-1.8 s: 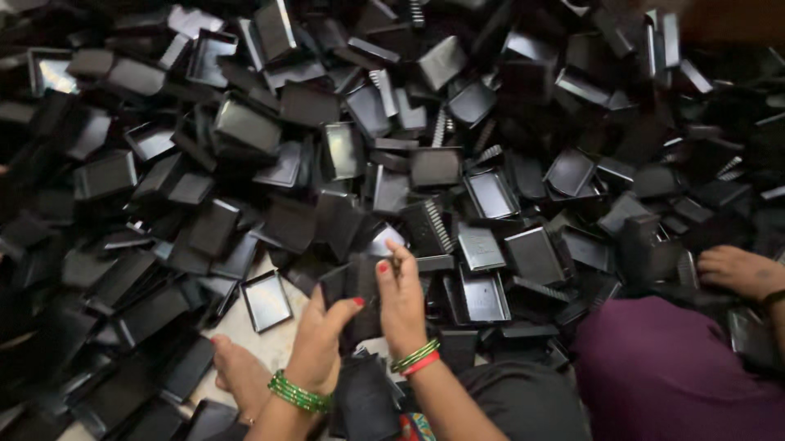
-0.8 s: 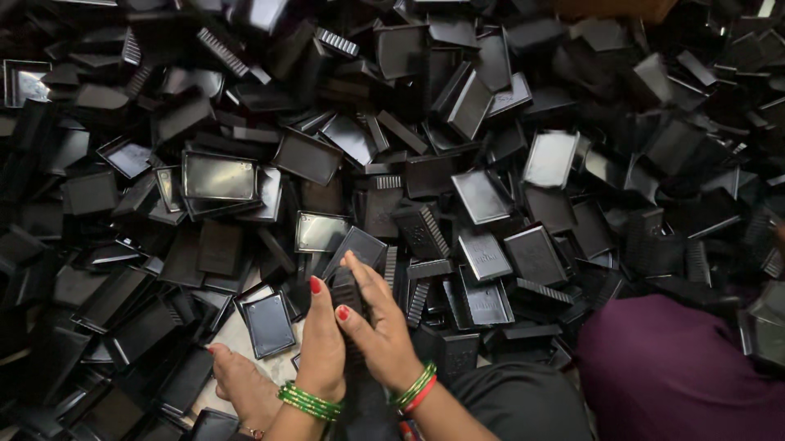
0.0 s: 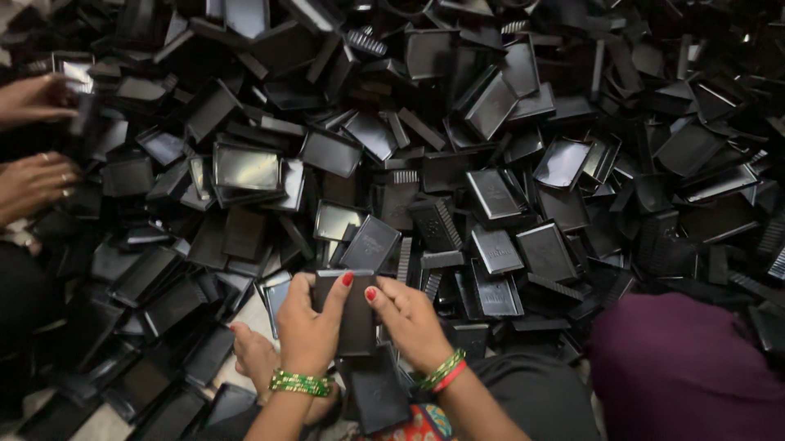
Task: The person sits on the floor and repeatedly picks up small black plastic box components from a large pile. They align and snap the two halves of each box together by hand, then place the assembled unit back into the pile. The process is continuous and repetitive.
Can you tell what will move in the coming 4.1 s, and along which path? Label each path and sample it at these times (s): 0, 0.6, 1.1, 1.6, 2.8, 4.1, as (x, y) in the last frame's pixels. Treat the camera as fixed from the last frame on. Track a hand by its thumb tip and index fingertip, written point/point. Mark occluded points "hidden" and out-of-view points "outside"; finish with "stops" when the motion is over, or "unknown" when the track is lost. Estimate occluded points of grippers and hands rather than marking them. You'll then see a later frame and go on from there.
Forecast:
black plastic box with ribbed side: (347, 312) (381, 382) (388, 382) (385, 378) hidden hidden
closed black plastic box: (377, 390) (387, 405) (377, 390) (387, 390) hidden hidden
glossy black box tray: (277, 303) (277, 303) (277, 303) (277, 303) (277, 303) (255, 300)
left hand: (347, 278)/(326, 291) (377, 359)/(379, 355) (377, 358)/(394, 356) (371, 353)/(388, 342) outside (305, 339)/(277, 306)
right hand: (371, 292)/(355, 291) (389, 349)/(396, 330) (381, 345)/(371, 350) (378, 337)/(352, 357) outside (463, 223)/(451, 190)

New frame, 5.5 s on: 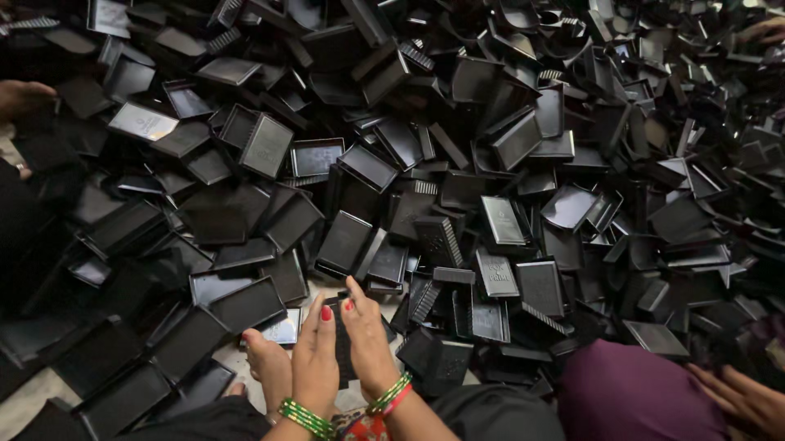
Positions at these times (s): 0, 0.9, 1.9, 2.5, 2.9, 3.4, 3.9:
glossy black box tray: (336, 337) (357, 335) (356, 392) (356, 392) (356, 392) hidden hidden
black embossed box lid: (343, 333) (364, 331) (354, 386) (354, 386) (354, 386) (354, 386) hidden
shallow black box tray: hidden hidden (288, 299) (310, 324) (319, 313) (330, 311) (324, 326)
black ribbed box lid: hidden hidden hidden (512, 264) (333, 307) (339, 308) (332, 324)
left hand: (325, 314)/(324, 296) (347, 318)/(343, 321) (310, 307)/(282, 288) (319, 324)/(310, 313) (315, 317)/(328, 301) (312, 303)/(314, 286) (310, 301)/(318, 286)
right hand: (352, 303)/(349, 279) (375, 294)/(372, 295) (418, 295)/(440, 274) (518, 266)/(542, 255) (352, 303)/(345, 279) (332, 323)/(350, 277) (328, 326)/(349, 280)

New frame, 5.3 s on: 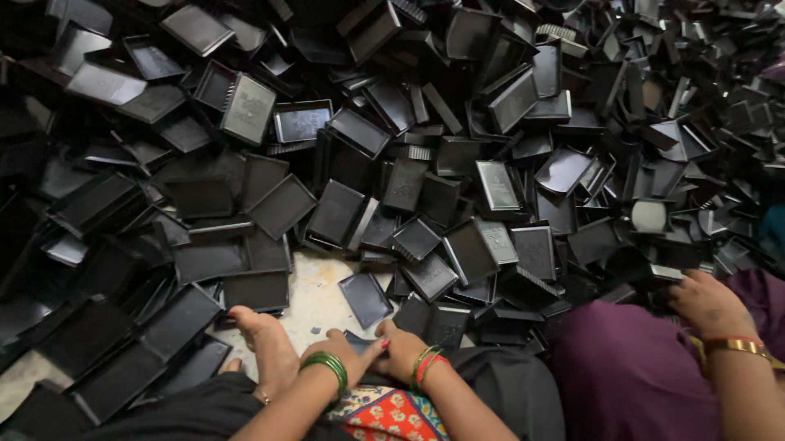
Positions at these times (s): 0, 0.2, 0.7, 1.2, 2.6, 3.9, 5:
glossy black box tray: (364, 299) (364, 299) (373, 299) (371, 295) (335, 301) (335, 321) (341, 324)
black ribbed box lid: hidden hidden hidden (472, 234) (343, 303) (341, 321) (342, 319)
left hand: (383, 343)/(327, 341) (377, 321)/(325, 320) (362, 308)/(365, 293) (369, 323)/(368, 314) (327, 282)/(339, 274) (313, 287)/(341, 301) (331, 294)/(303, 284)
right hand: (367, 369)/(378, 339) (353, 361)/(375, 337) (402, 284)/(412, 255) (496, 235)/(489, 217) (341, 286)/(331, 259) (353, 278)/(333, 266) (349, 288)/(365, 286)

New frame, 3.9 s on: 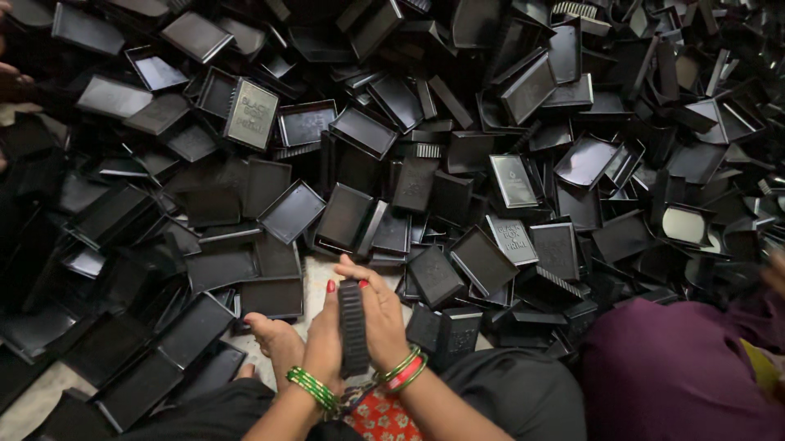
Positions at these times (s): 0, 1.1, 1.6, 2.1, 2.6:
black rectangular box half: (390, 233) (390, 233) (399, 204) (443, 211) (445, 212)
left hand: (326, 290)/(355, 302) (345, 295)/(318, 286) (341, 230)/(330, 198) (332, 241)/(339, 231) (322, 218)/(322, 219)
right hand: (364, 281)/(343, 269) (361, 291)/(379, 287) (396, 201)/(408, 209) (469, 208)/(446, 194) (462, 201)/(458, 188)

